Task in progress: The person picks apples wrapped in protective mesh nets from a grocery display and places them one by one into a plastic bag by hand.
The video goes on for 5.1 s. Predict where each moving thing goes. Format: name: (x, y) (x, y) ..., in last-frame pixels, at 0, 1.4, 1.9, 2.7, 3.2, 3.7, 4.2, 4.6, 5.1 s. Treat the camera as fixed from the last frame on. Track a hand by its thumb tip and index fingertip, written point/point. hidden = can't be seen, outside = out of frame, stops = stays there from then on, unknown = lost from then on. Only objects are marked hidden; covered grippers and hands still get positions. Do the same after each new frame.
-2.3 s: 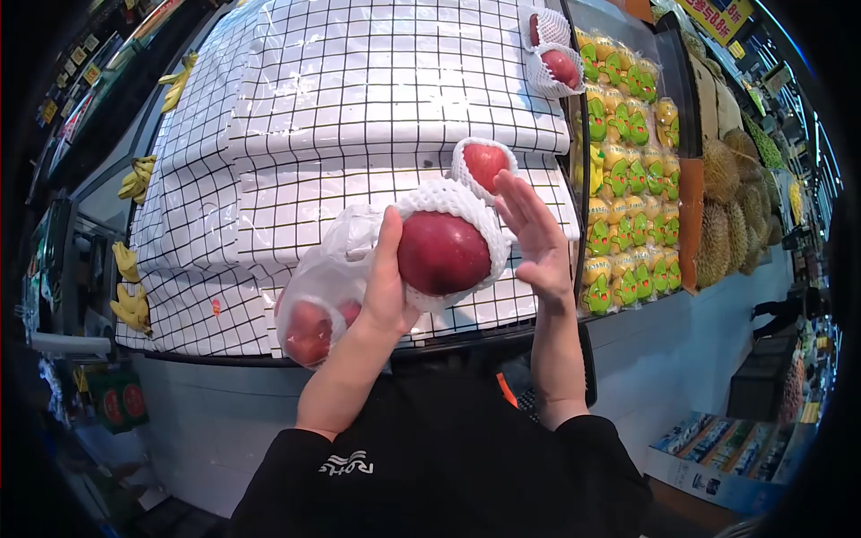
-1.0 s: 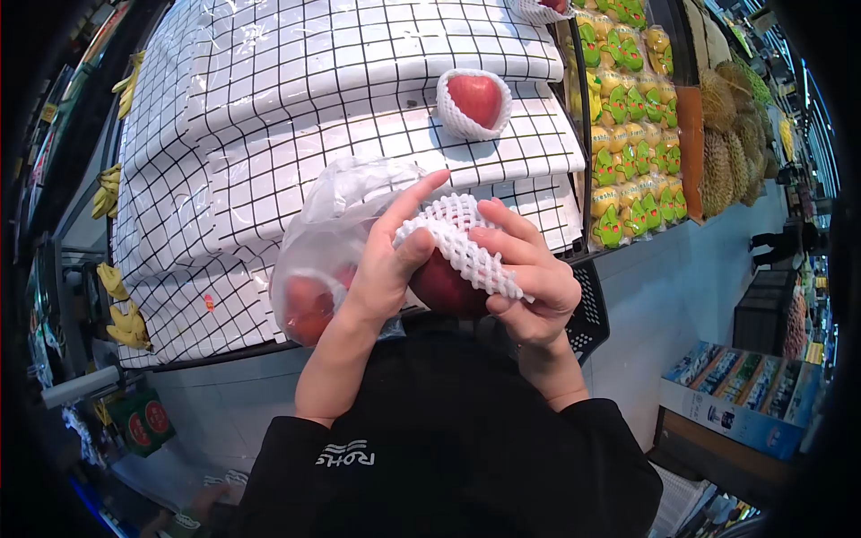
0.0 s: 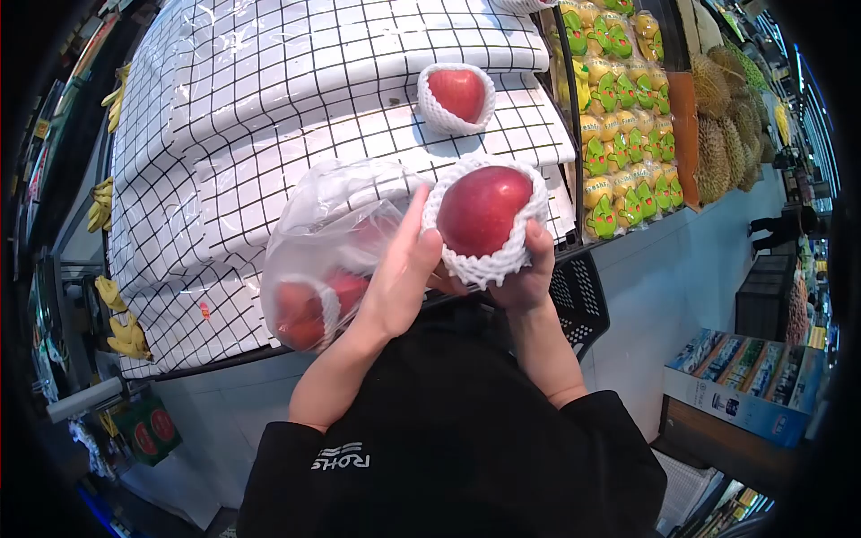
red apple in white foam net: (484, 219) (373, 270) (306, 250) hidden hidden hidden hidden hidden hidden
red apple in white foam net: (525, 4) (525, 4) (525, 4) (525, 4) (525, 4) (525, 4) (525, 4) outside outside
clear plastic bag of apples: (334, 253) (319, 273) (303, 277) (340, 253) (346, 256) (356, 256) (317, 256) stops
left hand: (416, 220)/(442, 198) (376, 355)/(386, 335) (377, 344)/(385, 339) (360, 293)/(357, 281) (380, 244)/(378, 222) (409, 213)/(409, 194) (497, 23)/(458, 12) outside outside
right hand: (526, 229)/(480, 186) (358, 252)/(335, 248) (315, 280)/(303, 220) (326, 265)/(303, 216) (389, 229)/(381, 204) (493, 113)/(521, 86) (553, 50)/(536, 48) (567, 13)/(541, 10) (564, 13)/(554, 8)

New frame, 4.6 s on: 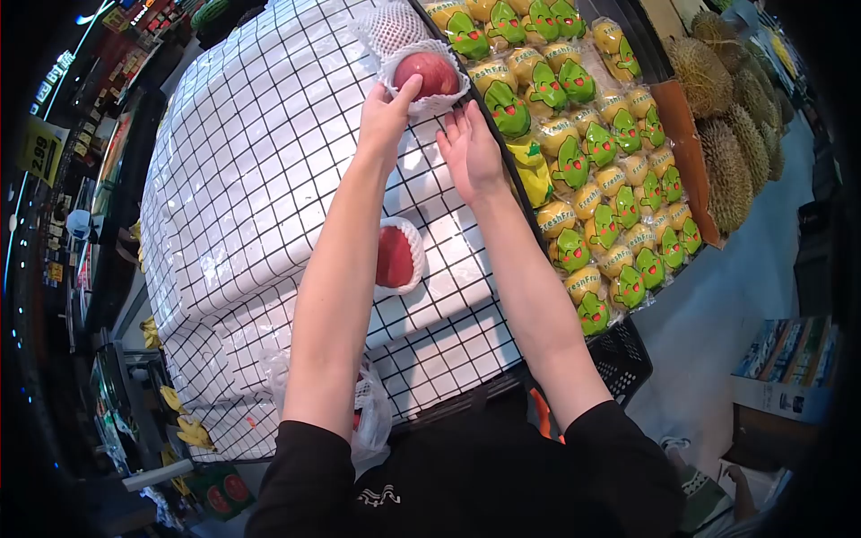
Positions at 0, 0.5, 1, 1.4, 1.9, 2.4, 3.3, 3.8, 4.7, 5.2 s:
red apple in white foam net: (424, 78) (429, 95) (419, 140) (388, 156) (387, 271) (386, 417) (302, 496) (324, 503) (300, 437) hidden
red apple in white foam net: (391, 30) (391, 30) (435, 87) (442, 106) (436, 113) stops
clear plastic bag of apples: (361, 410) (361, 410) (361, 410) (361, 410) (361, 410) (361, 410) (361, 410) (361, 410) (293, 427) (310, 422)
left hand: (417, 75)/(395, 78) (442, 94)/(420, 86) (429, 134)/(410, 121) (371, 146)/(383, 131) (318, 282)/(373, 231) (327, 469)/(342, 391) outside/(266, 468) (318, 527)/(280, 474) (296, 456)/(293, 463) (321, 469)/(321, 472)
right hand: (474, 102)/(458, 98) (468, 107)/(460, 99) (489, 117)/(463, 121) (474, 125)/(463, 119) (472, 331)/(453, 190) (426, 473)/(433, 360) (312, 529)/(323, 443) (347, 536)/(360, 452) (307, 448)/(293, 393) (339, 457)/(328, 442)

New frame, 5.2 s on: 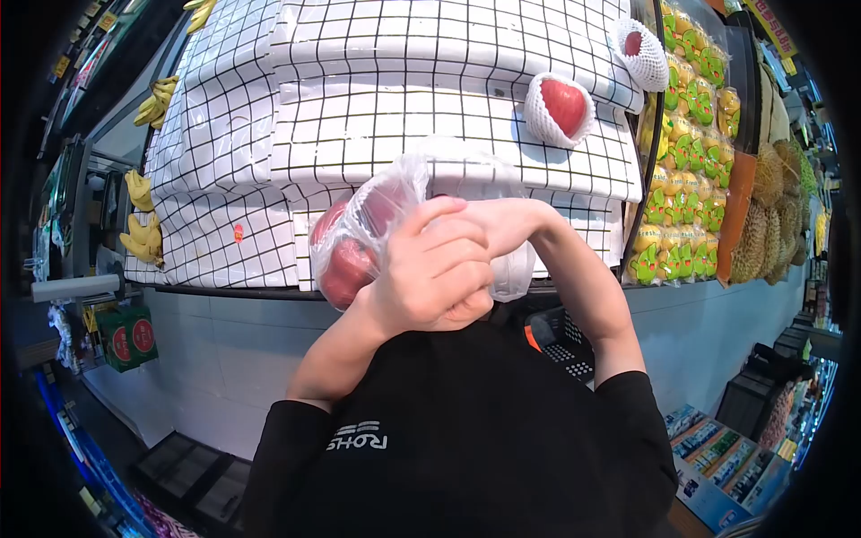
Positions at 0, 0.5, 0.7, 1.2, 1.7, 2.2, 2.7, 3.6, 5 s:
clear plastic bag of apples: (404, 226) (411, 211) (417, 199) (439, 217) (437, 232) (420, 230) (412, 269) (426, 225) (435, 232)
left hand: (481, 271)/(478, 275) (496, 276)/(520, 283) (510, 242)/(520, 236) (456, 206)/(473, 187) (414, 136)/(387, 77) (353, 128)/(376, 159) (267, 224)/(322, 225) (353, 155)/(375, 149) (407, 196)/(413, 187)
right hand: (456, 277)/(428, 258) (458, 293)/(452, 275) (452, 274)/(433, 254) (537, 232)/(545, 208) (515, 244)/(507, 271) (542, 206)/(529, 250) (591, 207)/(561, 262) (435, 316)/(482, 188) (440, 280)/(487, 191)

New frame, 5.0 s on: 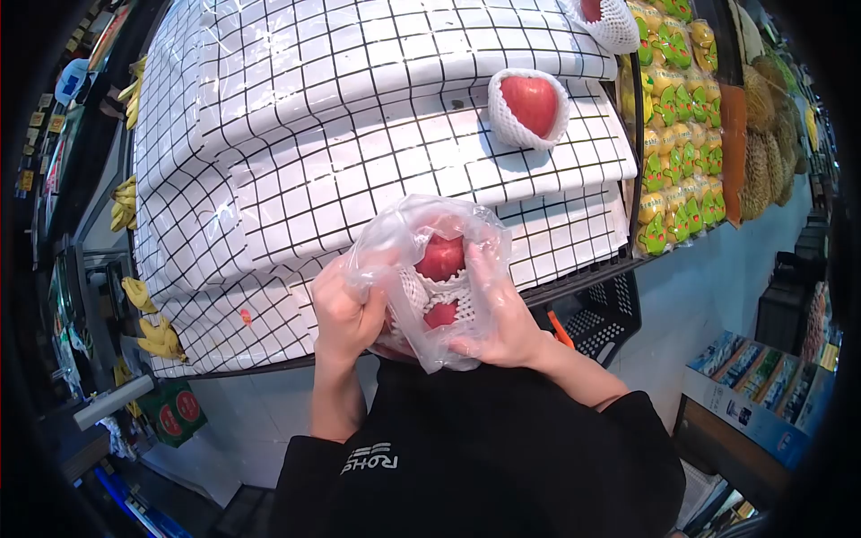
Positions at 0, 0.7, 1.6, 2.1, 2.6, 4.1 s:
red apple in white foam net: (527, 108) (527, 108) (527, 108) (527, 108) (527, 108) (506, 214)
clear plastic bag of apples: (430, 280) (421, 294) (421, 302) (438, 289) (491, 278) (526, 319)
left hand: (388, 277)/(391, 264) (375, 284)/(378, 264) (387, 269)/(393, 261) (376, 329)/(342, 266) (449, 268)/(447, 254) (587, 262)/(437, 151)
right hand: (445, 345)/(469, 246) (479, 318)/(458, 283) (458, 333)/(450, 268) (481, 339)/(491, 328) (537, 207)/(558, 164) (607, 245)/(547, 148)

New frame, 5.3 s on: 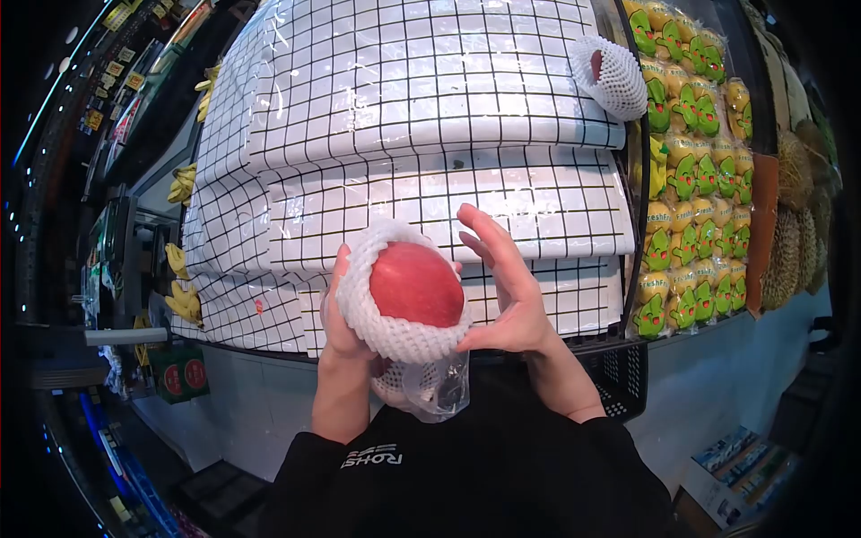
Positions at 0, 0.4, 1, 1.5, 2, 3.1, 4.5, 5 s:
red apple in white foam net: (405, 292) (426, 322) (516, 281) (499, 313) (367, 411) (341, 367) (364, 359) (364, 359)
clear plastic bag of apples: (421, 379) (421, 379) (368, 331) (348, 346) (322, 344) (307, 361) (354, 343) (379, 342)
left hand: (336, 258)/(408, 236) (375, 244)/(443, 254) (420, 373)/(419, 356) (405, 411)/(428, 410) (368, 439)/(375, 446) (344, 447)/(363, 464) (356, 399)/(367, 399) (315, 386)/(271, 335)
right hand: (452, 348)/(467, 225) (456, 377)/(435, 244) (528, 338)/(517, 225) (512, 373)/(494, 259) (371, 450)/(320, 353) (346, 398)/(321, 348) (447, 332)/(447, 307) (459, 312)/(472, 269)

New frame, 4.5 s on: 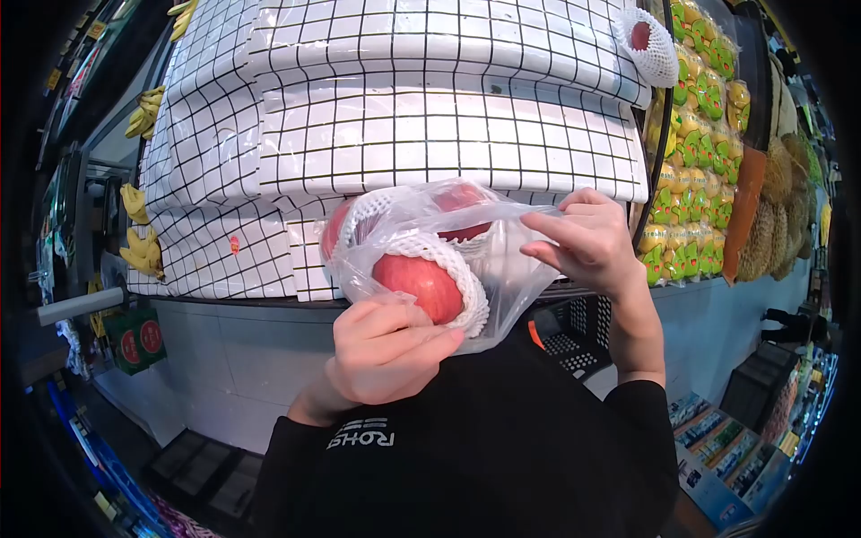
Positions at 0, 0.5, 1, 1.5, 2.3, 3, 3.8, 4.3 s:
red apple in white foam net: (426, 286) (426, 286) (435, 291) (462, 293) (492, 252) (499, 234) (500, 197) (497, 179)
clear plastic bag of apples: (437, 265) (448, 267) (448, 269) (458, 284) (489, 228) (502, 229) (509, 221) (525, 212)
left hand: (425, 342)/(456, 339) (396, 330)/(331, 256) (313, 289)/(387, 260) (265, 327)/(354, 292) (378, 248)/(437, 205) (376, 233)/(420, 158) (432, 205)/(470, 152) (482, 180)/(501, 147)
right hand: (524, 254)/(529, 226) (536, 233)/(546, 189) (551, 191)/(536, 198) (579, 182)/(563, 183) (516, 263)/(509, 218) (516, 286)/(481, 203) (505, 231)/(504, 150) (482, 224)/(487, 146)

